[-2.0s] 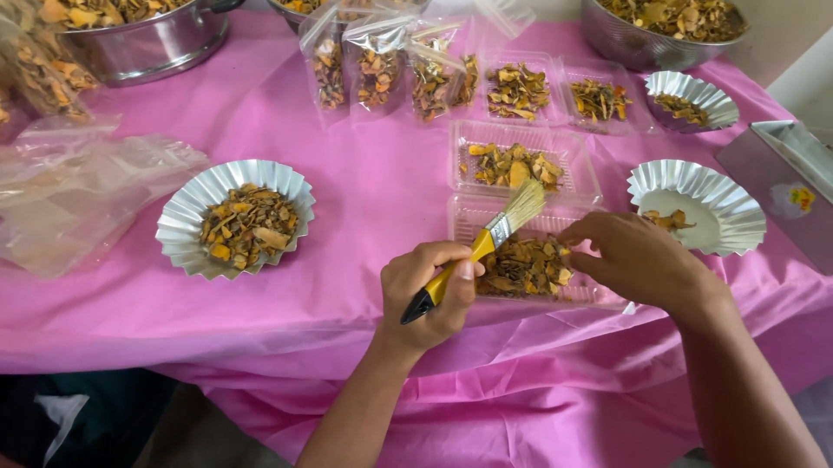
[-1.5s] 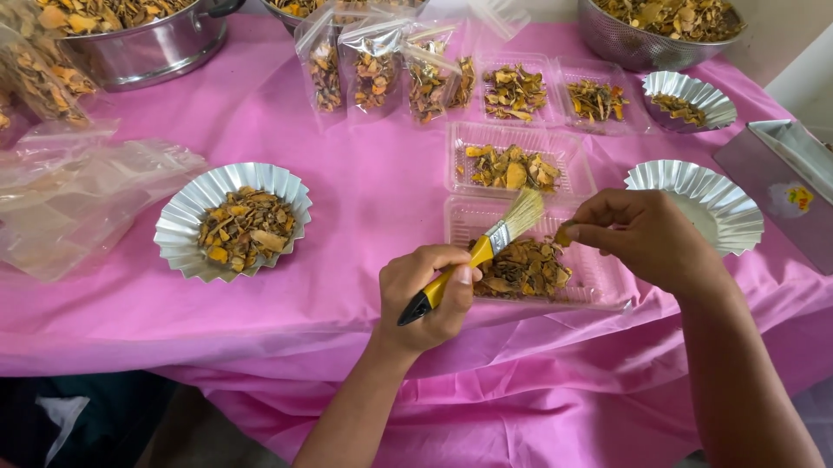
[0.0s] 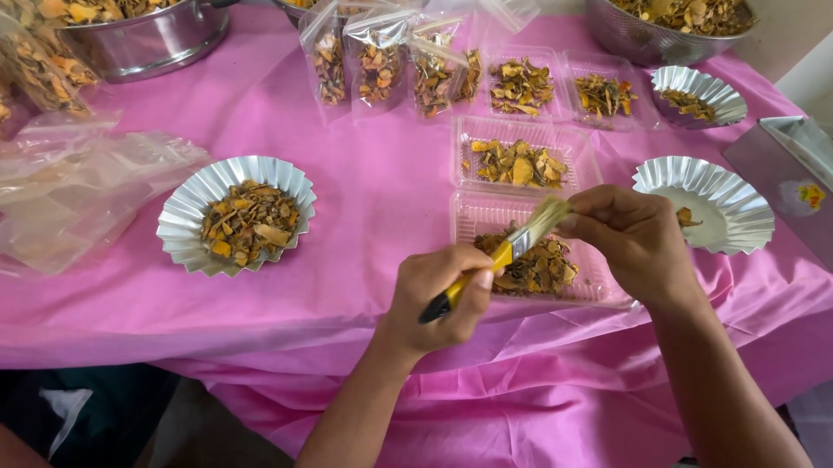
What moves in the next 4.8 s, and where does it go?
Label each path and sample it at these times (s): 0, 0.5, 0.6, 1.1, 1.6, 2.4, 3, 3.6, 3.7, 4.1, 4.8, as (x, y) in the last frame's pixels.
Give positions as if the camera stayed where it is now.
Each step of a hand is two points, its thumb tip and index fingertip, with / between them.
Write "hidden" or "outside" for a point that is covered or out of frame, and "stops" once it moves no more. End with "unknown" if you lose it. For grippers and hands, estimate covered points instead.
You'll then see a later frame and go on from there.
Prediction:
yellow-handled paintbrush: (500, 257) (496, 258) (487, 262) (477, 265) (474, 275) (484, 261) (476, 281) (485, 284) (485, 268) (486, 258) (486, 275)
dried turmeric slice: (565, 221) (563, 216) (559, 222) (560, 226) (556, 231) (561, 230) (556, 234) (559, 232) (562, 234) (564, 240) (560, 230)
left hand: (483, 276)/(485, 277) (477, 269)/(482, 278) (471, 268)/(475, 276) (459, 269)/(466, 271) (465, 277)/(472, 282) (467, 277)/(477, 280) (463, 279)/(470, 286) (471, 280)/(474, 287) (470, 276)/(476, 277) (473, 274)/(478, 273) (472, 282)/(478, 282)
right hand: (564, 226)/(563, 212) (567, 225)/(562, 216) (564, 229)/(560, 220) (570, 241)/(559, 208) (570, 238)/(561, 208) (573, 229)/(560, 196) (573, 242)/(557, 212) (573, 240)/(557, 213) (576, 240)/(559, 213) (577, 244)/(559, 219) (571, 226)/(563, 220)

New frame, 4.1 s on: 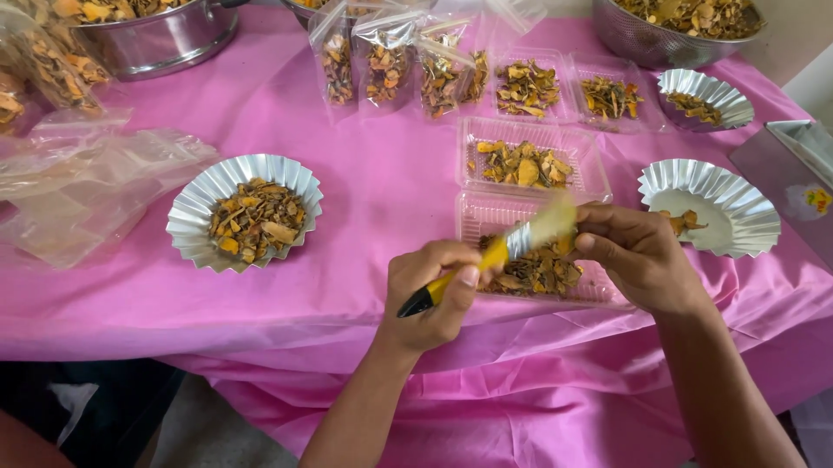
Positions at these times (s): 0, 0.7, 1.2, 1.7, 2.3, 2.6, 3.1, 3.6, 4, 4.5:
yellow-handled paintbrush: (489, 257) (489, 274) (488, 260) (476, 272) (494, 265) (476, 265) (469, 263) (465, 265) (461, 269) (485, 274)
dried turmeric slice: (568, 239) (564, 230) (570, 227) (570, 229) (580, 229) (685, 199) hidden hidden hidden hidden
dried turmeric slice: hidden hidden hidden hidden hidden hidden hidden hidden (537, 247) (553, 228)
left hand: (476, 272)/(481, 272) (476, 280)/(481, 280) (474, 268)/(477, 268) (464, 269)/(466, 279) (472, 274)/(478, 279) (465, 267)/(468, 273) (455, 267)/(458, 266) (456, 264)/(456, 275) (451, 271)/(451, 278) (477, 281)/(478, 289)
right hand: (579, 244)/(561, 219) (574, 227)/(565, 220) (567, 247)/(571, 210) (569, 244)/(576, 221) (581, 241)/(579, 217) (674, 206)/(697, 177) (573, 274)/(566, 263) (503, 287)/(501, 274) (540, 254)/(530, 244) (558, 231)/(554, 228)

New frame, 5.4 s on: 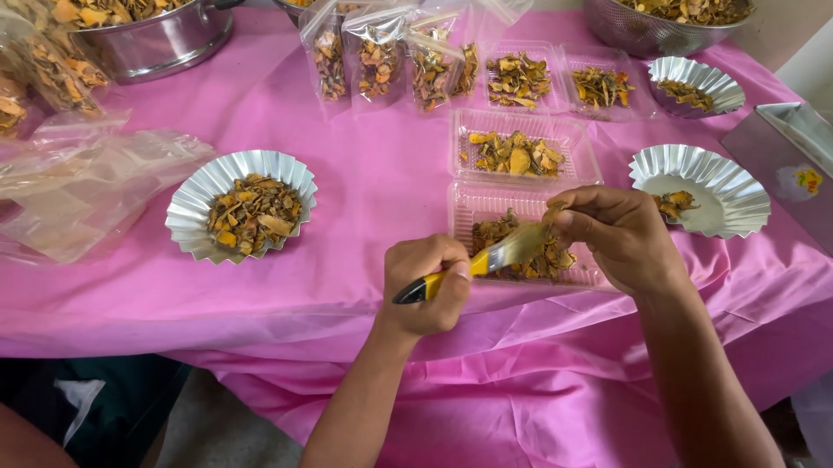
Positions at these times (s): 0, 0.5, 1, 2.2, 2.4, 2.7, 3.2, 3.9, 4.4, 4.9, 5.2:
yellow-handled paintbrush: (476, 264) (482, 264) (487, 255) (462, 258) (442, 241) (446, 243) (461, 249) (478, 261) (475, 264) (486, 262) (471, 266)
dried turmeric slice: hidden hidden hidden hidden hidden hidden (568, 224) (553, 214) (545, 215) (543, 211) (561, 230)
left hand: (465, 264)/(465, 275) (469, 264)/(469, 274) (471, 262)/(470, 270) (446, 245)/(450, 257) (425, 237)/(433, 243) (427, 237)/(436, 243) (447, 249)/(454, 250) (467, 262)/(473, 264) (469, 263)/(473, 272) (479, 260)/(478, 271) (447, 248)/(458, 260)
right hand: (556, 217)/(553, 208) (562, 211)/(557, 201) (558, 221)/(555, 208) (684, 183)/(697, 152) (612, 221)/(608, 203) (559, 257)/(560, 256) (580, 222)/(571, 220) (564, 217)/(556, 219) (555, 215)/(548, 212) (549, 214)/(546, 208) (568, 225)/(556, 224)

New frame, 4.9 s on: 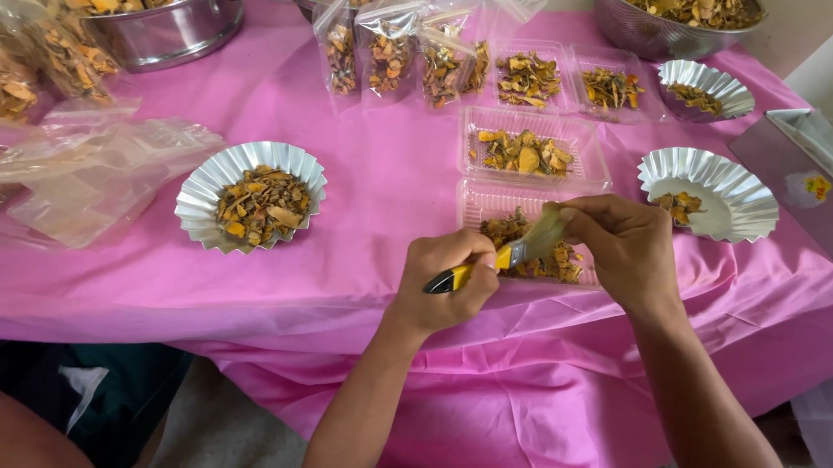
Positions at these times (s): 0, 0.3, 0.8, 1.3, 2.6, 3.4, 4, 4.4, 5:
yellow-handled paintbrush: (497, 260) (482, 264) (479, 269) (483, 267) (460, 231) (449, 224) (454, 230) (471, 243) (504, 250)
dried turmeric slice: (554, 212) (572, 232) (579, 247) (587, 238) hidden hidden hidden hidden hidden
dried turmeric slice: hidden hidden hidden hidden hidden hidden hidden (545, 214) (560, 202)
left hand: (490, 258)/(488, 269) (460, 245)/(469, 257) (457, 249)/(470, 259) (457, 247)/(471, 255) (433, 222)/(445, 232) (418, 221)/(431, 225) (430, 229)/(441, 234) (460, 243)/(465, 250) (494, 264)/(498, 268)
right hand: (560, 215)/(558, 208) (579, 227)/(566, 225) (586, 245)/(572, 239) (593, 233)/(582, 227) (667, 188)/(672, 223) (500, 231)/(529, 206) (530, 222)/(538, 216) (551, 220)/(535, 205) (566, 204)/(559, 195)

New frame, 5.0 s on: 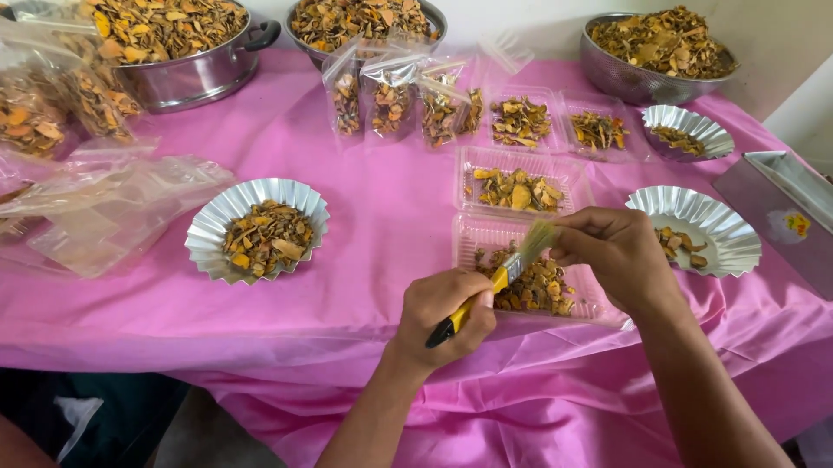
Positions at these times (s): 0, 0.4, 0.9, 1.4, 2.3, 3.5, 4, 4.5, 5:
yellow-handled paintbrush: (496, 281) (487, 293) (486, 288) (481, 281) (479, 300) (470, 279) (467, 234) (474, 242) (479, 250)
dried turmeric slice: (551, 235) (550, 243) (554, 248) (557, 252) (555, 263) hidden hidden hidden hidden
left hand: (487, 294)/(491, 298) (480, 297)/(482, 307) (471, 298)/(477, 299) (469, 297)/(474, 298) (467, 294)/(470, 302) (462, 284)/(463, 282) (460, 266)/(456, 232) (470, 269)/(470, 238) (473, 273)/(475, 243)
right hand: (556, 237)/(549, 229) (550, 259)/(539, 229) (562, 259)/(543, 242) (562, 263)/(546, 247) (561, 281)/(556, 251) (744, 363)/(723, 394) outside outside outside

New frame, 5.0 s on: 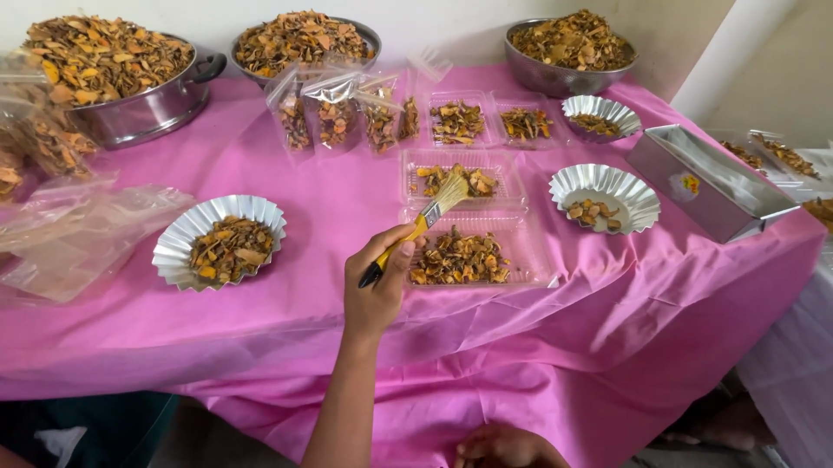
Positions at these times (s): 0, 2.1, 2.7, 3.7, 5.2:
yellow-handled paintbrush: (416, 227) (422, 242) (394, 241) (431, 228) (433, 218)
left hand: (411, 247)/(415, 224) (412, 250)/(421, 238) (379, 249)/(390, 237) (432, 225)/(441, 229) (429, 226)/(434, 226)
right hand: (468, 461)/(454, 466) outside/(486, 466) (418, 278)/(424, 273) (501, 195)/(497, 197) (498, 185)/(494, 182)

